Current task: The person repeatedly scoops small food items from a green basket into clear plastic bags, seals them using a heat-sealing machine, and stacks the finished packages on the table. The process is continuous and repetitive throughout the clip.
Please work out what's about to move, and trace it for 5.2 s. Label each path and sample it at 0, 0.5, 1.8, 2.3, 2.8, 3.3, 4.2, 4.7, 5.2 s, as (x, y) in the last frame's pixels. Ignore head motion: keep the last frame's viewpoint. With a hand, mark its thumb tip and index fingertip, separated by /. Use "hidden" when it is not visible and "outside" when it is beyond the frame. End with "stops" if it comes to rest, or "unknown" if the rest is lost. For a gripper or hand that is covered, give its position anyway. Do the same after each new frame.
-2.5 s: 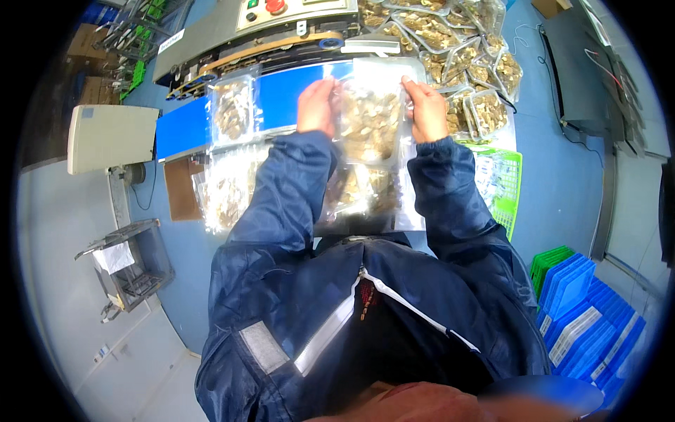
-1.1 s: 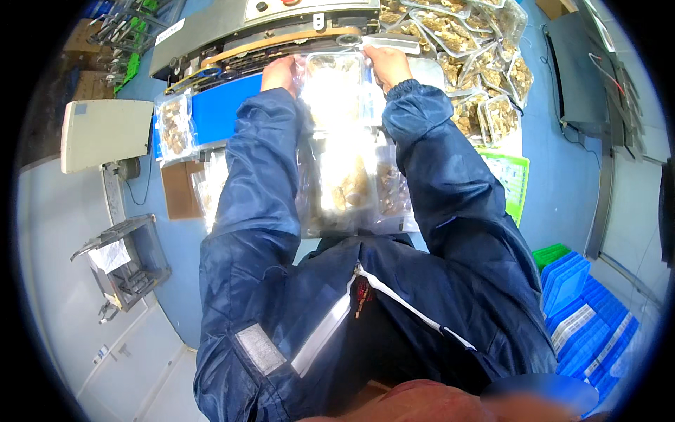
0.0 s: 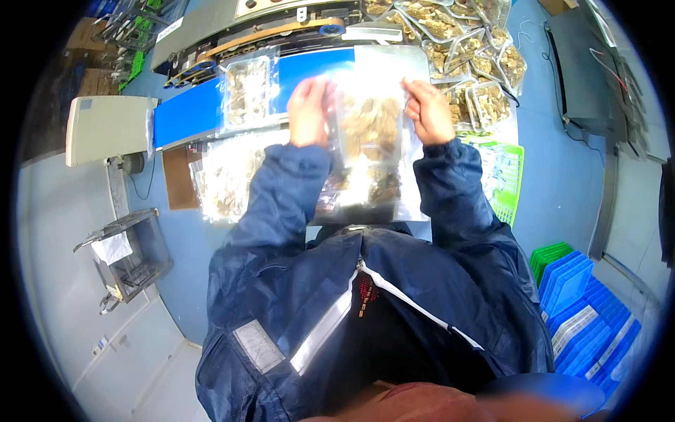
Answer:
clear bag with tray of dried slices: (367, 124) (388, 73) (290, 80) stops
clear bag with tray of dried slices: (364, 186) (364, 186) (364, 186) (372, 173) (410, 152) (416, 109) (364, 71) (323, 78) (154, 124)
left hand: (321, 80)/(327, 81) (347, 40)/(349, 43) (303, 133)/(306, 123) (359, 170)/(349, 161) (369, 152)/(374, 145) (348, 70)/(358, 69) (320, 44)/(325, 45) (287, 51)/(293, 51) (322, 168)/(315, 154)
right hand: (407, 84)/(405, 87) (416, 43)/(414, 47) (371, 83)/(374, 98) (393, 156)/(397, 153) (434, 149)/(427, 142) (435, 73)/(425, 79) (388, 39)/(387, 48) (352, 43)/(354, 52) (370, 146)/(377, 141)

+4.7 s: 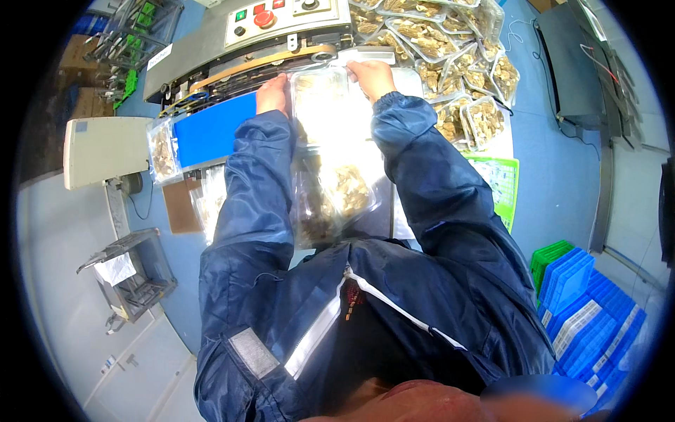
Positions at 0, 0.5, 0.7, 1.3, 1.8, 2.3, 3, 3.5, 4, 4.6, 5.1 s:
clear bag with tray of dried slices: (321, 108) (156, 168) (156, 168) (156, 168) (156, 168) (156, 168) (156, 168) (156, 168) (156, 168) hidden hidden
clear bag with tray of dried slices: (346, 190) (349, 190) (351, 191) (352, 209) (387, 108) (371, 102) (311, 109) (248, 142) stops
clear bag with tray of dried slices: hidden hidden hidden hidden (327, 206) (327, 206) (327, 206) (329, 205) (345, 199) (376, 127) (375, 98)
left hand: (283, 75)/(288, 74) (323, 191)/(315, 177) (321, 183)/(313, 174) (312, 185)/(316, 186) (341, 71)/(347, 72) (321, 68)/(324, 68) (276, 78)/(277, 76) (312, 203)/(301, 183) (314, 193)/(318, 191) (332, 85)/(340, 86) (334, 67)/(340, 67)
right hand: (348, 65)/(349, 74) (369, 169)/(375, 162) (356, 163)/(357, 170) (373, 175)/(370, 176) (419, 73)/(416, 80) (395, 64)/(392, 70) (343, 63)/(346, 72) (352, 191)/(356, 191) (367, 185)/(364, 186) (413, 87)/(406, 96) (404, 64)/(399, 70)

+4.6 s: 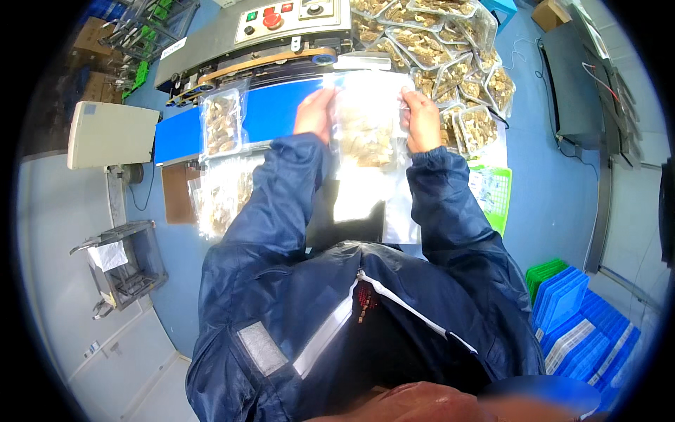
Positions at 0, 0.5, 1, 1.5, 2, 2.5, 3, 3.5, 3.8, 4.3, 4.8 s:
clear bag with tray of dried slices: (367, 127) (368, 100) (338, 100) (291, 105) (222, 124) stops
clear bag with tray of dried slices: hidden hidden hidden hidden (266, 194) (291, 179) (373, 109) (353, 102) (328, 101) (228, 129) (228, 129)
left hand: (329, 87)/(337, 88) (334, 72)/(339, 71) (301, 75)/(307, 74) (257, 92)/(250, 87) (266, 191)/(249, 179) (281, 162)/(289, 159) (342, 68)/(346, 68) (318, 69)/(322, 69) (300, 70)/(304, 71) (202, 171)/(190, 163) (260, 212)/(247, 203)
right hand: (405, 91)/(398, 100) (400, 71)/(395, 77) (367, 69)/(365, 79) (340, 70)/(340, 80) (288, 176)/(290, 178) (344, 149)/(339, 150) (410, 73)/(406, 79) (383, 64)/(380, 73) (363, 63)/(363, 73) (339, 77)/(344, 81) (278, 195)/(279, 192)

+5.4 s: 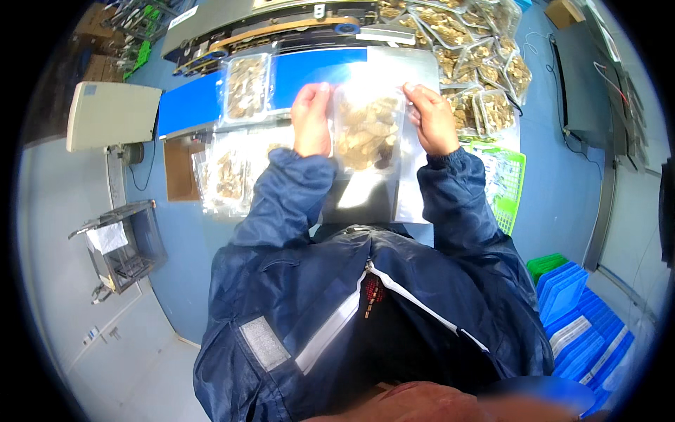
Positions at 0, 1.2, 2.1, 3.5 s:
clear bag with tray of dried slices: (367, 129) (360, 72) (252, 71) (252, 71)
clear bag with tray of dried slices: hidden hidden (322, 177) (381, 86)
left hand: (324, 87)/(331, 91) (321, 43)/(326, 43) (295, 176)/(286, 161) (361, 42)/(365, 45)
right hand: (409, 92)/(400, 95) (390, 42)/(388, 50) (309, 156)/(309, 154) (430, 53)/(425, 56)

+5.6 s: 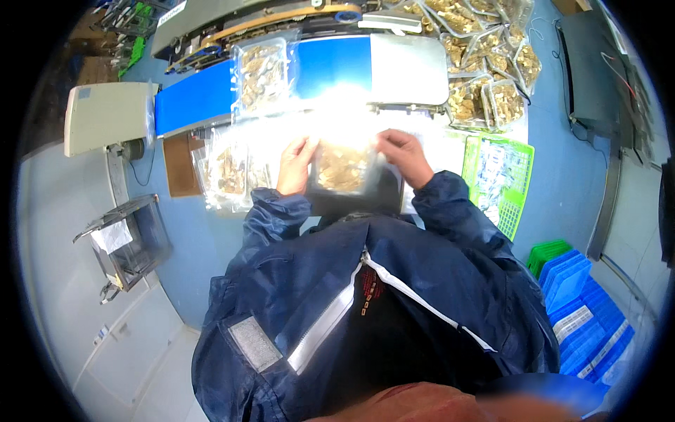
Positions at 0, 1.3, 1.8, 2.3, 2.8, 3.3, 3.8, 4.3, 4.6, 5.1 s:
clear bag with tray of dried slices: (344, 164) (376, 60) (239, 72) stops
clear bag with tray of dried slices: hidden hidden hidden (286, 173) (347, 177) (389, 120) (395, 68) (376, 67) (357, 63) (326, 64)
left hand: (316, 138)/(322, 134) (328, 33)/(334, 34) (214, 105)/(207, 97) (256, 162)/(238, 157) (312, 161)/(314, 149) (344, 80)/(350, 79) (364, 32)/(369, 34) (338, 30)/(343, 31) (320, 32)/(325, 32) (286, 36)/(291, 36)
right hand: (377, 140)/(376, 147) (398, 27)/(397, 36) (380, 35)/(384, 43) (303, 152)/(308, 153) (377, 156)/(377, 153) (436, 89)/(420, 84) (437, 40)/(433, 48) (412, 31)/(409, 39) (390, 27)/(390, 38) (357, 27)/(356, 38)

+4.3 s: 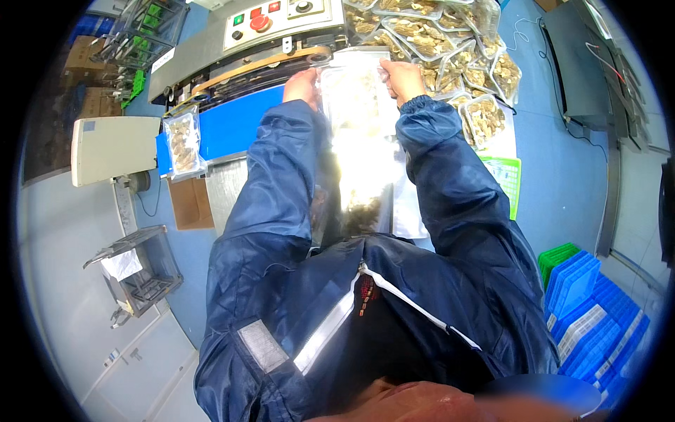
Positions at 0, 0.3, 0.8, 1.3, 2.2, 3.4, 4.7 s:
clear bag with tray of dried slices: (353, 100) (335, 99) (307, 102) (268, 109) (268, 109) (268, 109) hidden
clear bag with tray of dried slices: (362, 206) (362, 206) (362, 206) (365, 209) (376, 131) (335, 104) (246, 123)
clear bag with tray of dried slices: (319, 208) (319, 208) (319, 208) (319, 208) (319, 208) (319, 208) (333, 200)
left hand: (314, 68)/(319, 69) (298, 73)/(302, 71) (267, 79)/(272, 79) (333, 187)/(335, 178) (338, 93)/(346, 92) (292, 71)/(298, 70) (297, 179)/(305, 177)
right hand: (382, 61)/(381, 69) (361, 61)/(362, 71) (330, 64)/(330, 75) (394, 184)/(402, 187) (416, 101)/(417, 103) (359, 66)/(360, 72) (356, 182)/(355, 183)

